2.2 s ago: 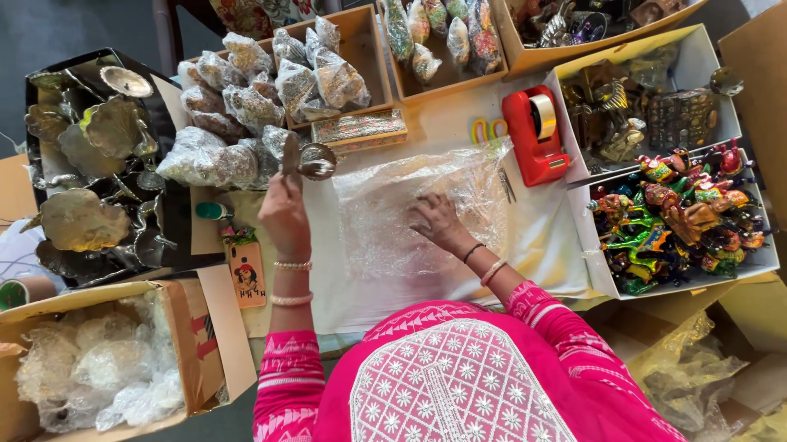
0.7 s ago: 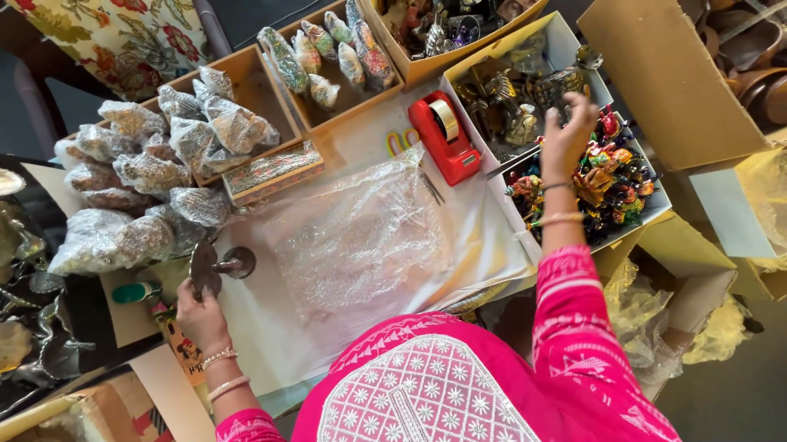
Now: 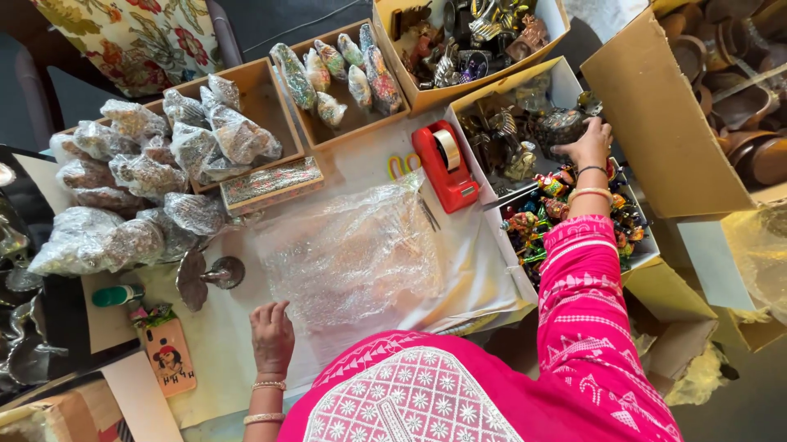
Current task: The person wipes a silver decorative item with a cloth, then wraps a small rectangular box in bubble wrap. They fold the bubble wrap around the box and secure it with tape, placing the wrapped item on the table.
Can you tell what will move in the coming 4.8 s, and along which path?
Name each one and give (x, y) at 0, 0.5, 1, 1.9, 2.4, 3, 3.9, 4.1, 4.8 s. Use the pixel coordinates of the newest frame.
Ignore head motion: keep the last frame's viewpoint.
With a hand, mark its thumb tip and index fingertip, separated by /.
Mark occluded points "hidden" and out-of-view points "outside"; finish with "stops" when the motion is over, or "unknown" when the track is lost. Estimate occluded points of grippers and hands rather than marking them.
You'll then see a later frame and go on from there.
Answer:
small ornate metal box: (562, 128) (559, 104) (339, 273) (335, 247) (332, 247) (337, 246) (339, 260) stops
clear bubble wrap sheet: (353, 255) (353, 255) (353, 255) (353, 255) (353, 255) (352, 258) (343, 257) (327, 256) (332, 260)
left hand: (284, 315)/(286, 300) (296, 315)/(301, 301) (295, 316)/(292, 298) (297, 314)/(296, 298) (295, 313)/(295, 297) (335, 269)/(323, 228) (336, 283)/(322, 243) (327, 282)/(313, 243) (325, 262)/(320, 240)
right hand: (555, 150)/(588, 120) (549, 133)/(590, 104) (342, 280)/(339, 250) (337, 248)/(324, 227) (399, 234)/(400, 220) (411, 240)/(417, 220) (375, 239)/(371, 234) (333, 265)/(324, 254) (350, 334)/(330, 314)

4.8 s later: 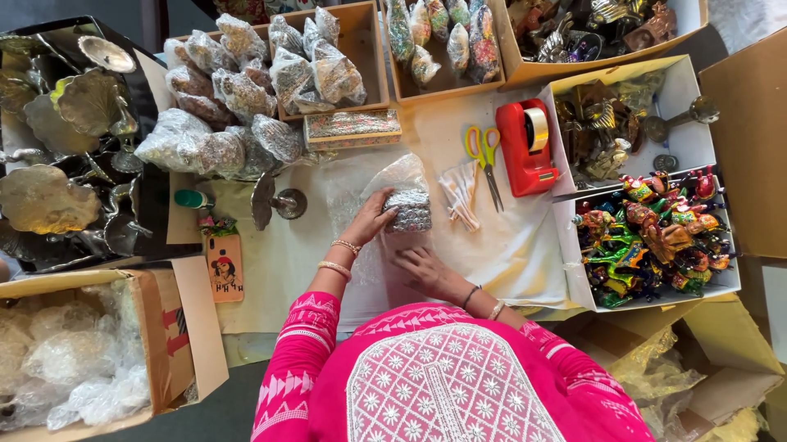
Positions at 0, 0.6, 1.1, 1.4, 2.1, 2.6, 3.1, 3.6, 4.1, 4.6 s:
small ornate metal box: (407, 210) (409, 210) (408, 212) (405, 211) (412, 215) (501, 221) (521, 220) stops
clear bubble wrap sheet: (393, 215) (389, 210) (401, 206) (396, 215) (433, 205) (395, 189) (386, 192) (381, 199) (401, 224) (407, 228)
left hand: (396, 211)/(395, 189) (404, 211)/(400, 187) (397, 219)/(394, 204) (436, 241)/(441, 229) (405, 167)/(409, 158) (337, 158)/(337, 145) (330, 172)/(322, 158) (329, 192)/(328, 198) (336, 228)/(324, 219) (341, 183)/(335, 190)
right hand: (406, 284)/(393, 260) (419, 226)/(428, 204) (498, 191)/(503, 186) (466, 204)/(476, 185) (421, 236)/(413, 195) (488, 245)/(521, 213) (495, 234)/(527, 203) (431, 218)/(433, 197) (458, 215)/(457, 197) (404, 204)/(406, 165)

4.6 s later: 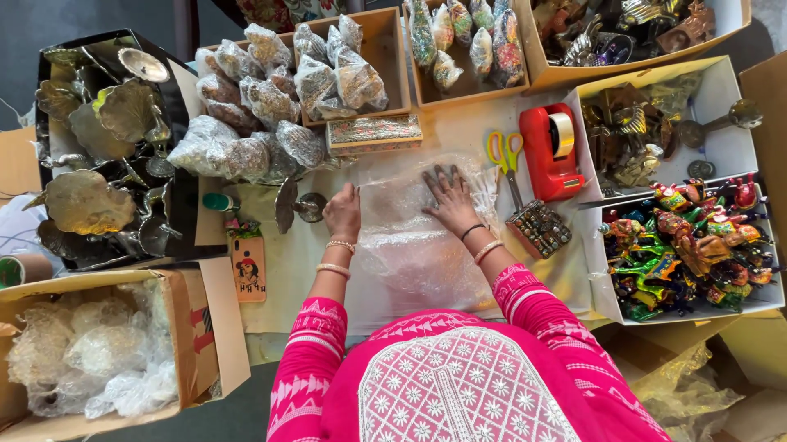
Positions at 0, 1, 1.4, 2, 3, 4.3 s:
small ornate metal box: (539, 228) (539, 228) (539, 228) (539, 228) (529, 223) (431, 227)
left hand: (359, 188)/(352, 194) (362, 179)/(358, 177) (354, 181)/(352, 183) (372, 221)/(362, 208) (388, 272)/(372, 252) (401, 266)/(391, 223)
right hand: (421, 209)/(424, 171) (379, 194)/(382, 162) (416, 165)/(423, 167) (492, 146)/(502, 129) (522, 246)/(552, 205) (431, 253)/(436, 209)

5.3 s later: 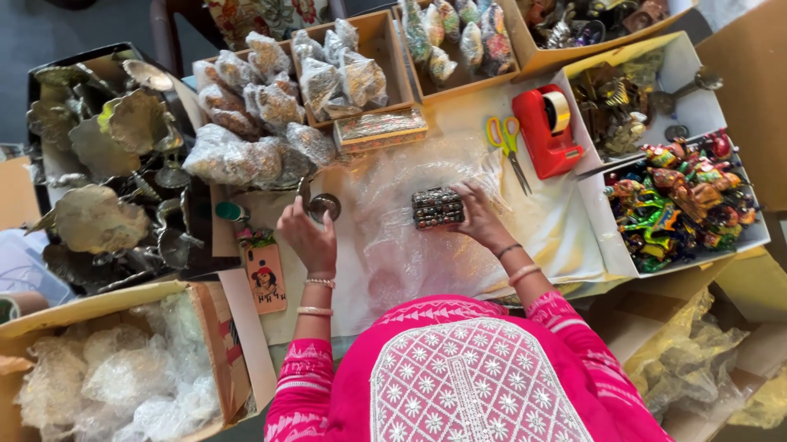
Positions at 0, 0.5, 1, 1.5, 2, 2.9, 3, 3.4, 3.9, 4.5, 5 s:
silver leaf-shaped pedestal dish: (314, 205) (287, 212) (275, 211) (279, 216) stops
clear bubble wrap sheet: (424, 221) (424, 221) (424, 221) (438, 220) (431, 218) (431, 218) (431, 218) (431, 218) (431, 218) (441, 228) (433, 235)
left hand: (324, 213)/(298, 199) (275, 215)/(268, 205) (311, 222)/(303, 212) (431, 224)/(437, 213) (425, 214)/(423, 193) (445, 224)/(431, 178) (434, 225)/(417, 178) (423, 230)/(406, 187) (424, 222)/(411, 186) (414, 196)/(409, 161) (404, 221)/(413, 218)
right hand: (449, 230)/(452, 186) (472, 242)/(478, 219) (472, 276)/(477, 246) (488, 263)/(491, 259) (464, 171)/(469, 148) (469, 193)/(447, 187) (459, 194)/(456, 179) (434, 202)/(448, 178) (445, 150)/(454, 132) (453, 190)/(448, 185) (460, 228)/(457, 223)

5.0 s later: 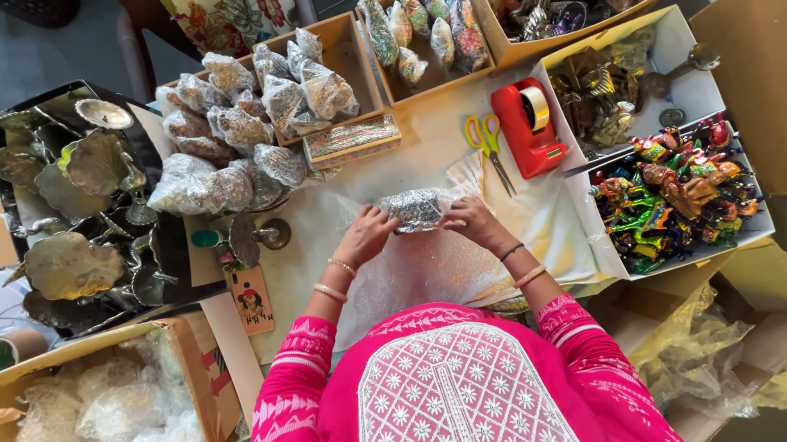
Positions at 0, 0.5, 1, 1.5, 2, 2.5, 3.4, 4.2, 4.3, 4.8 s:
clear bubble wrap sheet: (416, 239) (417, 239) (424, 236) (417, 223) (405, 215) (397, 211) (413, 203) (414, 202) (414, 205) (407, 206)
left hand: (386, 228)/(394, 224) (407, 242)/(410, 218) (405, 229)/(418, 211) (413, 235)/(416, 217) (398, 217)/(394, 202) (322, 185)/(320, 186) (365, 205)/(351, 191) (338, 229)/(334, 216) (333, 227)/(332, 221) (410, 228)/(411, 203)
right hand: (443, 231)/(439, 227) (448, 228)/(452, 225) (456, 299)/(449, 281) (441, 233)/(444, 228) (413, 185)/(418, 182) (412, 184)/(418, 181) (459, 171)/(457, 166) (477, 191)/(476, 178) (479, 186)/(482, 184) (464, 174)/(471, 177)

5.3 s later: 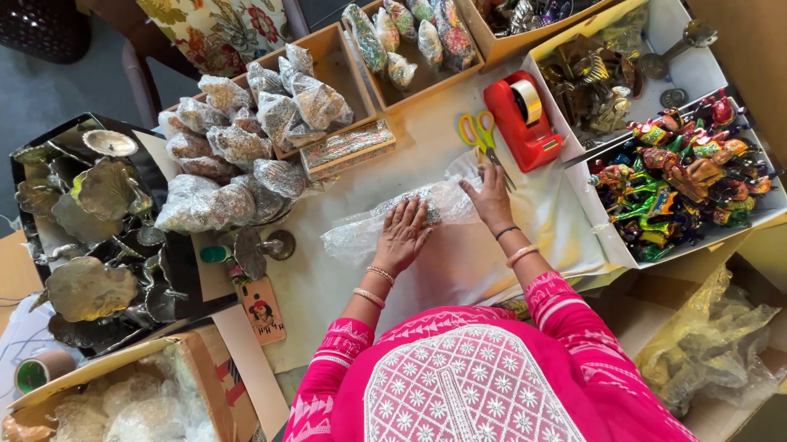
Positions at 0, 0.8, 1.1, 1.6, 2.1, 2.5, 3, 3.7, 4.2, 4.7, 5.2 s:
small white cloth: (462, 169) (475, 168) (491, 122) (479, 132) stops
left hand: (431, 231)/(424, 201) (426, 216)/(424, 207) (426, 217)/(422, 208) (424, 220)/(422, 208) (419, 221)/(423, 195) (421, 222)/(424, 196) (424, 223)/(419, 193) (424, 221)/(434, 204) (416, 218)/(427, 204) (415, 221)/(415, 204) (411, 225)/(411, 200)
right hand: (461, 182)/(479, 168) (481, 177)/(494, 157) (494, 144)/(497, 126) (466, 207)/(491, 187) (450, 188)/(464, 175) (435, 196)/(461, 181) (437, 203)/(441, 194) (455, 182)/(461, 179) (434, 201)/(438, 196) (426, 222)/(420, 209) (427, 237)/(417, 215)

